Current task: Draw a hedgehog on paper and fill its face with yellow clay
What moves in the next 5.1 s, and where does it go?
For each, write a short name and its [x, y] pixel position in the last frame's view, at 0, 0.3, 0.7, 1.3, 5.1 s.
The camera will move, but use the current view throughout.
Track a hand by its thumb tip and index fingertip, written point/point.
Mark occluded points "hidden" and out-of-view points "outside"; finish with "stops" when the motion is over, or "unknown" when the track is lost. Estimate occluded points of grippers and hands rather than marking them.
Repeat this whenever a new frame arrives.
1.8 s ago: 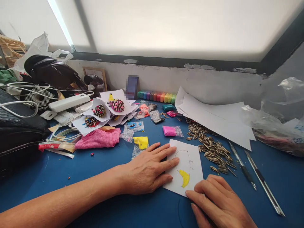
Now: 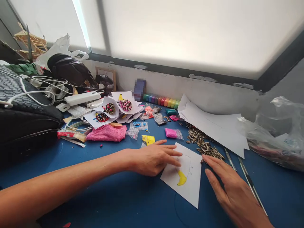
left hand: [168, 162]/[182, 166] [180, 177]/[181, 160] [176, 163]/[179, 157] [188, 195]/[186, 156] [178, 199]/[182, 155]
right hand: [206, 171]/[202, 157] [204, 173]/[199, 158] [206, 175]/[198, 162] [210, 175]/[204, 164] unknown

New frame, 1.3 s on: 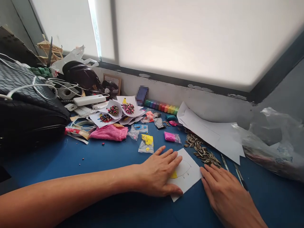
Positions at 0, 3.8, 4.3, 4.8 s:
paper with hedgehog drawing: [183, 172] [178, 176] stops
left hand: [183, 194]/[182, 157] [173, 197]/[178, 157] [172, 197]/[177, 154] unknown

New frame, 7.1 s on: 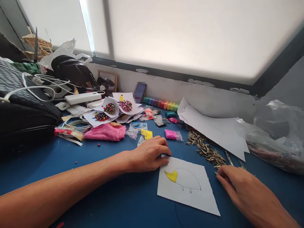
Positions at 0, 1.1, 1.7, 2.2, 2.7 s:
left hand: [167, 162]/[170, 158] [166, 157]/[167, 158] [165, 158]/[171, 161] [166, 160]/[170, 162] [150, 133]/[154, 131]
right hand: [217, 175]/[219, 182] [214, 173]/[216, 181] [220, 175]/[212, 176] [198, 181]/[190, 167] [197, 184]/[190, 168]

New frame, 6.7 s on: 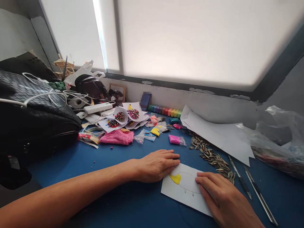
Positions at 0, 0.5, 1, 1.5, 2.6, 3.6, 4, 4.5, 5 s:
bag of pink clay: [176, 140] [176, 140] [184, 139] [191, 172] [192, 179] [190, 170] [188, 174] stops
left hand: [174, 169]/[181, 165] [170, 154]/[179, 151] [181, 135]/[184, 138] [194, 161]/[197, 170] [191, 167]/[200, 174] [182, 176]/[194, 174] [182, 173]/[188, 181] [194, 169]/[191, 171] [191, 166]/[190, 171]
right hand: [201, 184]/[195, 182] [202, 186]/[197, 182] [203, 182]/[196, 173] [210, 172]/[206, 185] [203, 174]/[205, 186] [199, 183]/[195, 167] [196, 184]/[193, 170] [197, 185]/[195, 169] [196, 185]/[195, 172]

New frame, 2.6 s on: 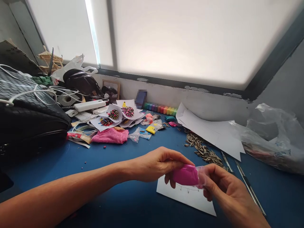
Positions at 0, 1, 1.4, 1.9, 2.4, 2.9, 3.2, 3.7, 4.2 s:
bag of pink clay: [188, 175] [185, 167] [184, 171] [184, 169] [184, 171] [181, 172] [183, 168] [181, 172] [181, 171]
left hand: [187, 164]/[196, 170] [178, 174]/[190, 171] [178, 170]/[184, 178] [190, 166]/[186, 168] [187, 163]/[185, 168] [189, 168]/[180, 169] [193, 175]/[186, 170] [177, 174]/[180, 180] [182, 185]/[176, 172]
right hand: [199, 170]/[200, 182] [194, 180]/[190, 164] [191, 180]/[188, 166] [192, 181]/[191, 166] [192, 181]/[190, 169] [191, 187]/[187, 168] [191, 181]/[189, 168] [188, 184]/[185, 171] [188, 178]/[187, 171]

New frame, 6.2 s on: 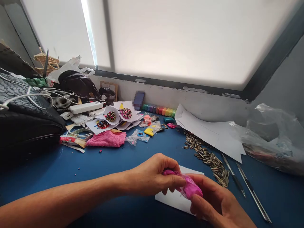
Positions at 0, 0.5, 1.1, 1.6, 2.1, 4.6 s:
bag of pink clay: [179, 180] [182, 171] [176, 166] [169, 154] [165, 145] [160, 143]
lump of pink clay: [199, 181] [205, 178] [208, 178] [210, 181] [210, 176] [183, 185]
left hand: [191, 183]/[181, 188] [185, 164]/[185, 178] [183, 167]/[182, 164] [174, 147]/[169, 154] [168, 138]/[170, 137] [202, 200]/[193, 201]

